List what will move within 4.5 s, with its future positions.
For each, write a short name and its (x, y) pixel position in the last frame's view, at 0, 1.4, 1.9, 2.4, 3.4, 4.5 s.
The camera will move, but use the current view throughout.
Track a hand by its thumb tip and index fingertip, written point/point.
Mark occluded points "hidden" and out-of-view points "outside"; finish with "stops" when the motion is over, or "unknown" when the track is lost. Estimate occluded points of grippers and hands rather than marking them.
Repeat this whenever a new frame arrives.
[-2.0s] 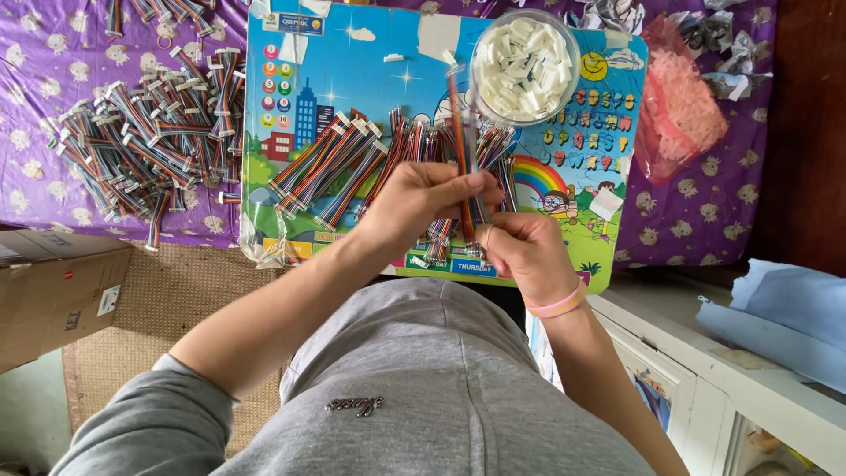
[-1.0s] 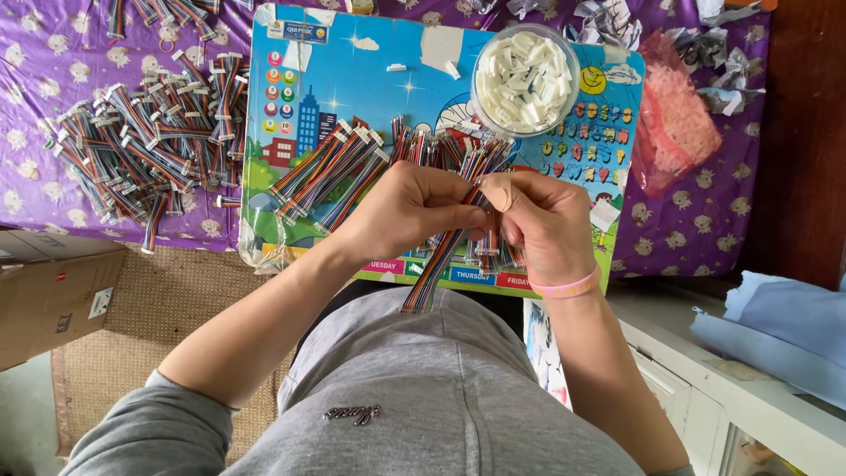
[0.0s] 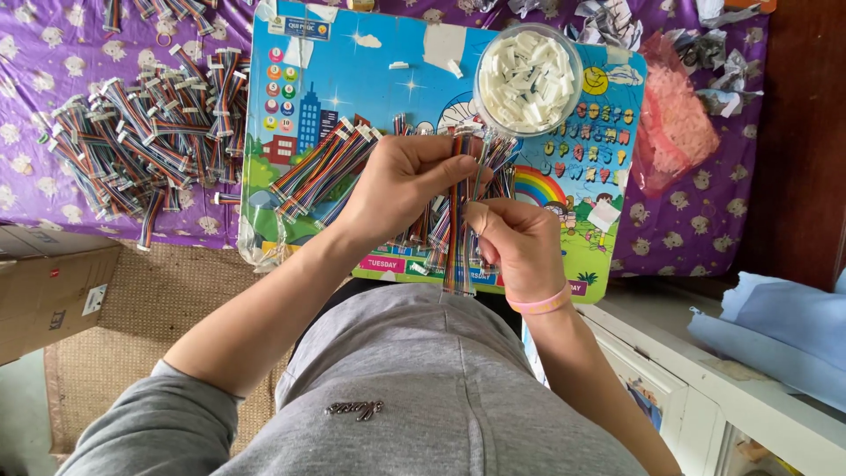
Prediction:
multicolored ribbon cable: (457, 218) (478, 167) (472, 191) (501, 185) stops
multicolored ribbon cable: hidden hidden hidden hidden (434, 188) (471, 163)
left hand: (478, 156)/(483, 174) (467, 208)/(469, 223) (454, 138)/(457, 143) (424, 222)/(380, 190) (423, 227)/(405, 230) (476, 212)/(455, 238)
right hand: (464, 204)/(464, 223) (465, 241)/(474, 263) (465, 227)/(479, 256) (502, 213)/(504, 219) (428, 232)/(439, 244) (465, 241)/(470, 261)

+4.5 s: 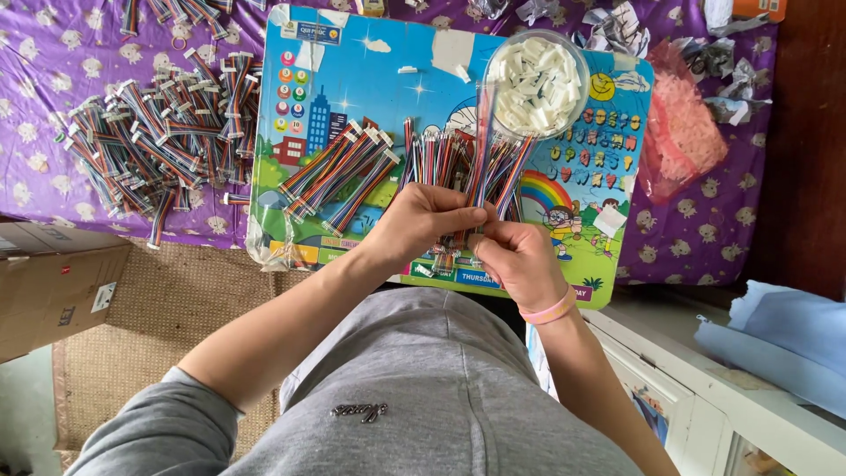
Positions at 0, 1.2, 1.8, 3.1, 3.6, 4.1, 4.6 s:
multicolored ribbon cable: (480, 165) (451, 248) (447, 250) (421, 238) (421, 253) (421, 247) (415, 246)
small white plastic connector: hidden hidden hidden (516, 226) (498, 204) (473, 211) (477, 225)
left hand: (484, 213)/(463, 238) (488, 216)/(480, 238) (489, 221)/(479, 245) (473, 211)/(474, 225) (468, 238)/(469, 243) (463, 230)/(465, 238) (466, 237)/(468, 243)
right hand: (472, 242)/(478, 262) (519, 184)/(499, 202) (514, 193)/(516, 251) (521, 207)/(491, 184) (496, 208)/(479, 191) (484, 208)/(473, 189) (477, 238)/(466, 221)

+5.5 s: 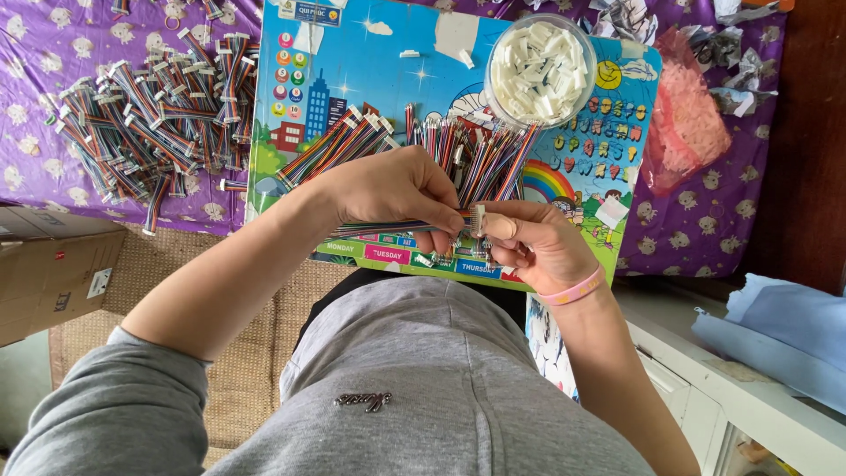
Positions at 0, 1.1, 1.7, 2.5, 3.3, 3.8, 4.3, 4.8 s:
multicolored ribbon cable: (400, 226) (396, 242) (398, 237) (397, 226) (384, 188) (383, 201) (327, 132) (327, 132)
small white plastic connector: (478, 218) (475, 223) (476, 222) (465, 214) (474, 202) (468, 201) (362, 92) (362, 92)
left hand: (460, 230)/(467, 231) (459, 234)/(462, 242) (456, 230)/(458, 251) (450, 215)/(441, 238) (456, 202)/(451, 207) (452, 213)/(441, 216) (427, 197)/(406, 204) (424, 188)/(413, 196)
right hand: (490, 230)/(478, 206) (479, 229)/(476, 214) (478, 231)/(477, 216) (467, 221)/(467, 211) (482, 207)/(474, 200) (475, 204)/(467, 201) (478, 194)/(465, 201) (444, 222)/(453, 247)

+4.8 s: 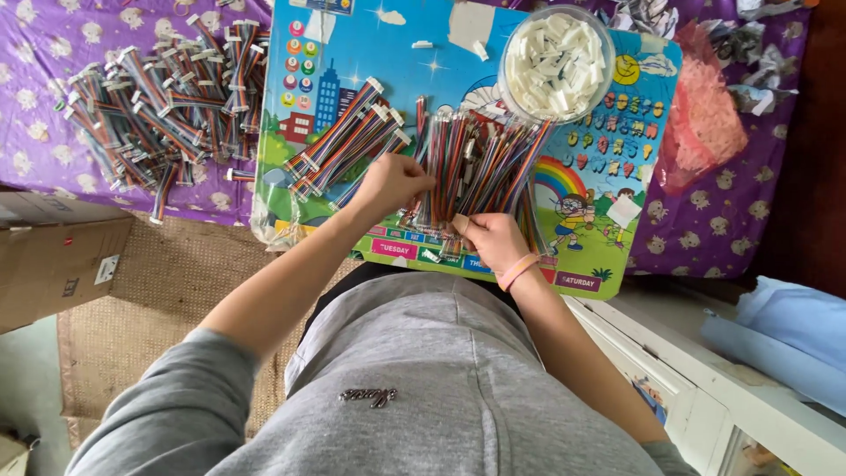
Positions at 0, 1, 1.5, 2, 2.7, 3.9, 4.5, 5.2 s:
multicolored ribbon cable: (452, 178) (453, 160) (455, 230) (441, 240) (441, 240) (420, 242) (407, 231) (399, 228)
left hand: (435, 182)/(424, 190) (477, 181)/(477, 198) (513, 195)/(504, 214) (507, 209)/(490, 232) (500, 208)/(495, 227) (480, 228)/(481, 232) (476, 242)/(478, 242) (471, 242)/(475, 243)
right hand: (454, 217)/(463, 242) (451, 244)/(458, 241) (510, 166)/(502, 179) (502, 170)/(495, 184) (498, 166)/(482, 178) (487, 222)/(477, 206) (506, 235)/(493, 213) (503, 235)/(487, 212)

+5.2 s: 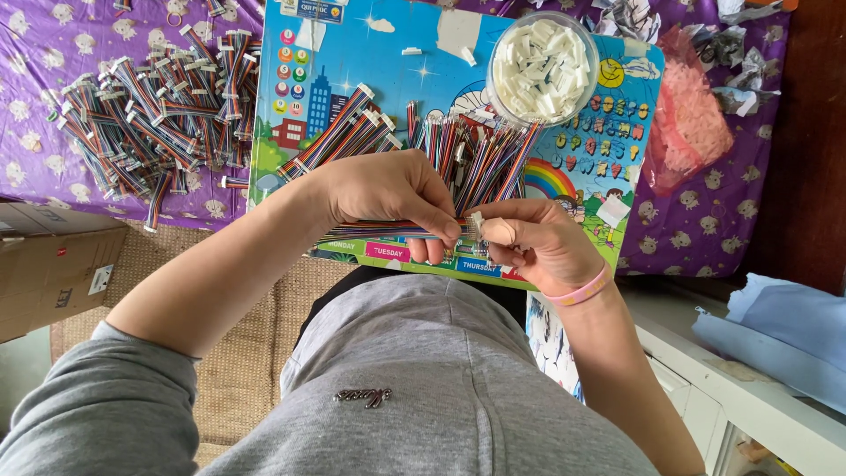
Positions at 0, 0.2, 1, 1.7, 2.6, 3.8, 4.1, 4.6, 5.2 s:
multicolored ribbon cable: (390, 231) (389, 230) (392, 229) (393, 231) (394, 235) (334, 167) stops
small white plastic connector: (477, 223) (475, 222) (472, 227) (477, 226) (466, 233) (367, 152) stops
left hand: (458, 242)/(463, 244) (457, 238)/(463, 241) (458, 246)/(459, 248) (460, 243)/(462, 246) (450, 245)/(447, 260) (435, 197)/(416, 202) (442, 196)/(413, 206) (446, 194)/(443, 211) (457, 179)/(462, 194)
right hand: (491, 236)/(475, 213) (488, 234)/(474, 210) (477, 237)/(469, 214) (485, 237)/(477, 219) (463, 236)/(466, 228) (463, 207)/(458, 217) (448, 217)/(446, 229) (448, 225)/(444, 230) (434, 244)/(447, 249)

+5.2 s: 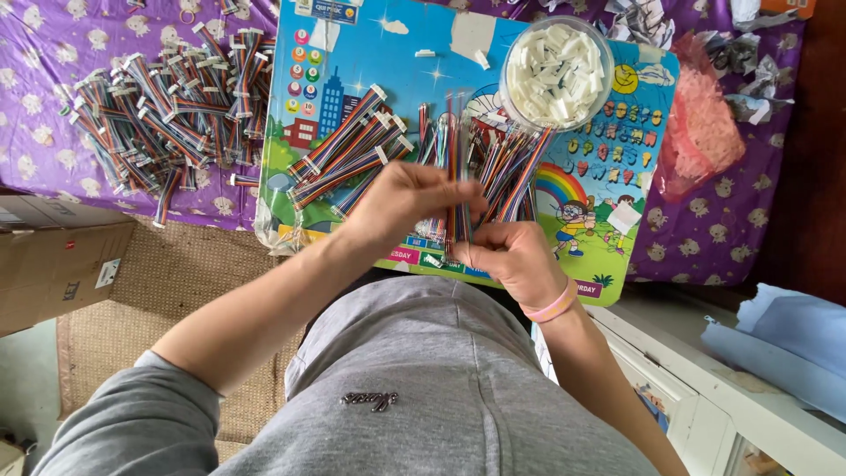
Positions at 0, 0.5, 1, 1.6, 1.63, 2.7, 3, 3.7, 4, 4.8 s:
multicolored ribbon cable: (457, 172) (448, 237) (432, 244) (448, 238) (448, 237) (407, 241) stops
small white plastic connector: hidden hidden hidden (499, 198) (496, 194) (492, 228) (492, 228) (489, 231) stops
left hand: (475, 184)/(479, 199) (508, 200)/(499, 214) (491, 211)/(491, 225) (501, 206)/(501, 217) (501, 205)/(501, 216) (472, 244)/(474, 250) (478, 241)/(478, 246) (473, 245)/(479, 248) (474, 240)/(480, 246) (471, 240)/(466, 263)
right hand: (448, 248)/(461, 254) (507, 172)/(495, 187) (500, 188)/(486, 186) (502, 201)/(496, 169) (503, 199)/(495, 170) (503, 234)/(490, 220) (506, 235)/(493, 216) (500, 245)/(490, 220) (494, 239)/(490, 223) (482, 235)/(486, 228)

